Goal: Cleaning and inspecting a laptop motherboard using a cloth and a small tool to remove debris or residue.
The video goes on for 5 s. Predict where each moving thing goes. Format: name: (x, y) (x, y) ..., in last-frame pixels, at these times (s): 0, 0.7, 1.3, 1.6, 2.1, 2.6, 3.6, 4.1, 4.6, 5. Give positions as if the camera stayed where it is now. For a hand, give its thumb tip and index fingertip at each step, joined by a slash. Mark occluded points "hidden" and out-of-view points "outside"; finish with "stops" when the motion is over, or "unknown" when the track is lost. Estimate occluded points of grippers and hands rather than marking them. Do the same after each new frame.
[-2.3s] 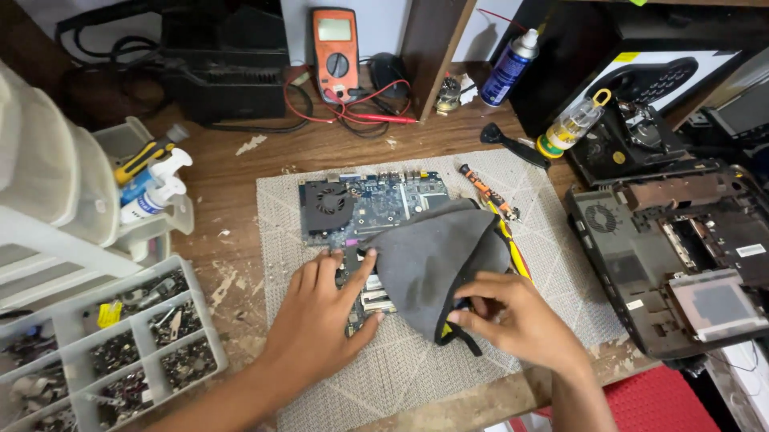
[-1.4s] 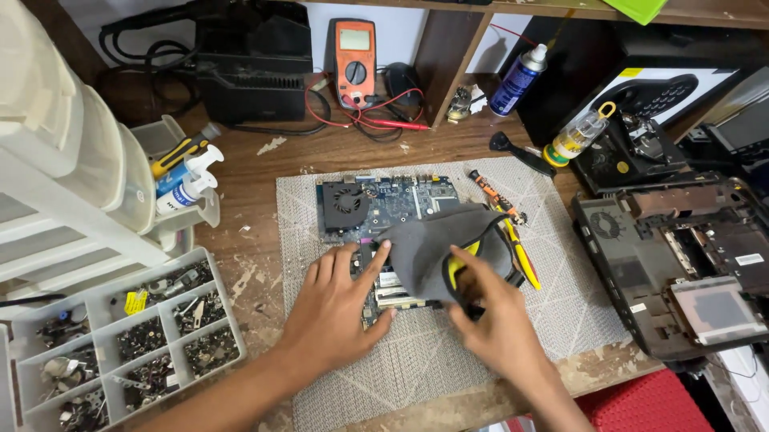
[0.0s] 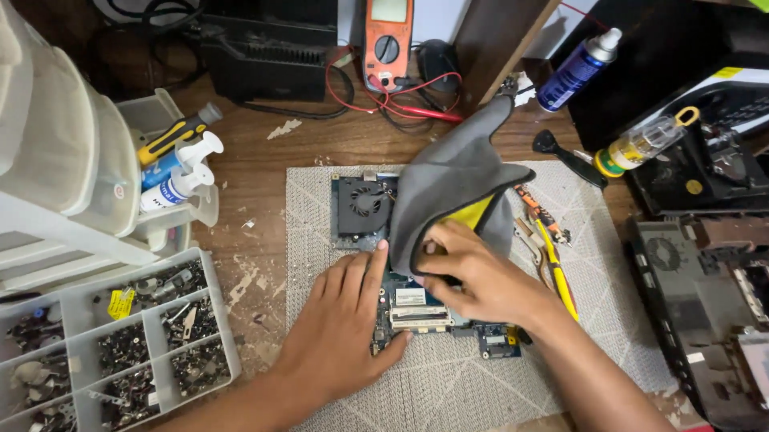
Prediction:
gray and yellow microfiber cloth: (457, 192) (454, 191) (458, 192) (459, 190) (460, 191) (460, 191) (460, 183) (465, 182) (471, 184) (471, 182)
left hand: (414, 332)/(382, 244) (412, 330)/(381, 245) (415, 329)/(381, 242) (418, 331)/(383, 242) (416, 331)/(381, 243) (418, 330)/(384, 242) (415, 332)/(379, 243) (415, 330)/(382, 242) (414, 332)/(388, 249) (414, 332)/(394, 261)
right hand: (422, 283)/(421, 280) (414, 290)/(434, 295) (417, 289)/(433, 298) (412, 293)/(421, 296) (420, 293)/(434, 299) (413, 276)/(411, 282) (437, 242)/(424, 216) (470, 208)/(465, 193) (508, 186)/(512, 177) (511, 183)/(519, 183)

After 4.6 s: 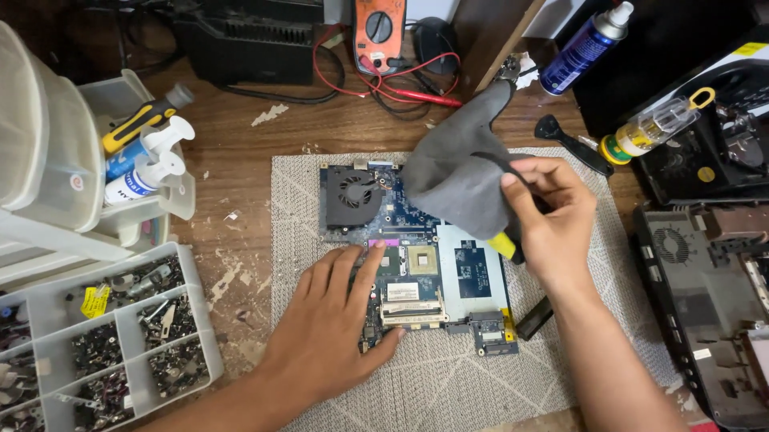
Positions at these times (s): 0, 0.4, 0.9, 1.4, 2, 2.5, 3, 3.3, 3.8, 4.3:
right hand: (506, 177)/(510, 167) (508, 174)/(517, 173) (506, 189)/(517, 154) (461, 214)/(462, 213) (434, 250)/(436, 215) (431, 249)/(433, 234) (394, 268)/(387, 258) (402, 271)/(383, 265) (404, 274)/(386, 261) (413, 272)/(386, 263)

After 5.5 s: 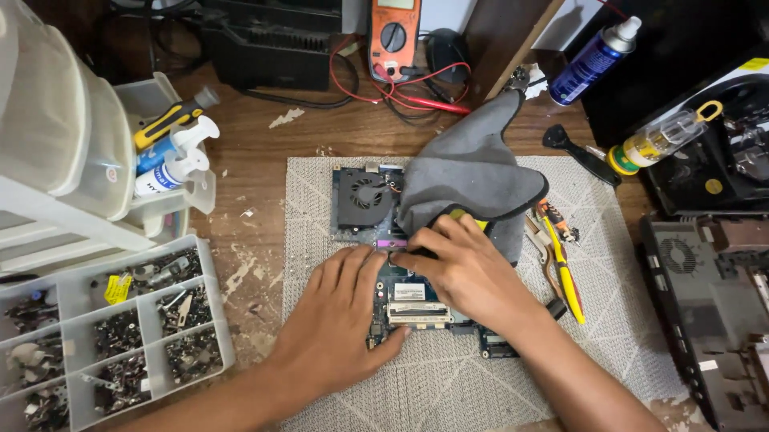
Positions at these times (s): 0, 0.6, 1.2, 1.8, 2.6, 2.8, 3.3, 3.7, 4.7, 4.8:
right hand: (428, 262)/(395, 259) (417, 273)/(396, 262) (426, 268)/(389, 260) (440, 259)/(393, 265) (444, 258)/(391, 262) (442, 259)/(399, 261) (430, 261)/(393, 258) (432, 240)/(408, 232) (416, 273)/(395, 263) (412, 272)/(394, 259)

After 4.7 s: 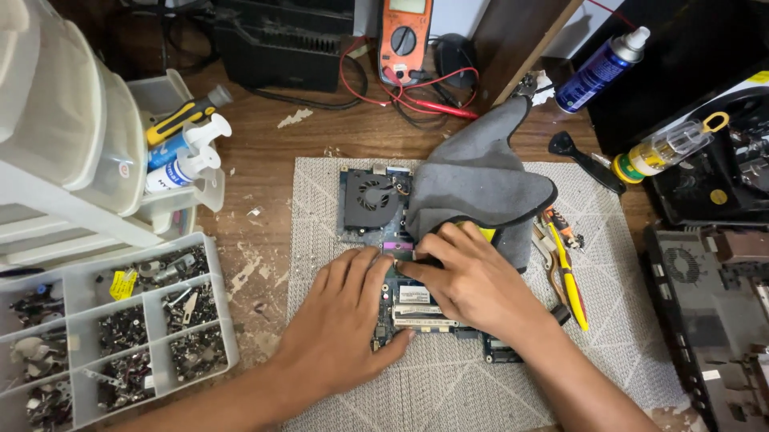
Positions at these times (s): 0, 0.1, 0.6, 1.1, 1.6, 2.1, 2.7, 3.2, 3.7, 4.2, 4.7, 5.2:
right hand: (421, 276)/(401, 266) (418, 275)/(400, 262) (418, 276)/(398, 260) (423, 273)/(402, 261) (425, 278)/(403, 266) (427, 278)/(401, 265) (423, 270)/(396, 258) (430, 269)/(404, 260) (439, 267)/(402, 262) (428, 269)/(401, 256) stops

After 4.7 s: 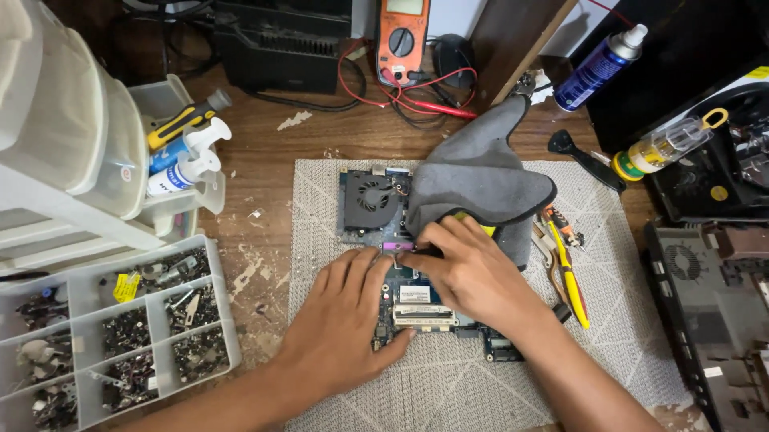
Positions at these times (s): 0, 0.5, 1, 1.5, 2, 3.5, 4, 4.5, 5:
right hand: (426, 264)/(402, 259) (430, 265)/(405, 259) (453, 230)/(461, 187) (485, 211)/(492, 175) (474, 226)/(471, 202) (419, 290)/(405, 275) stops

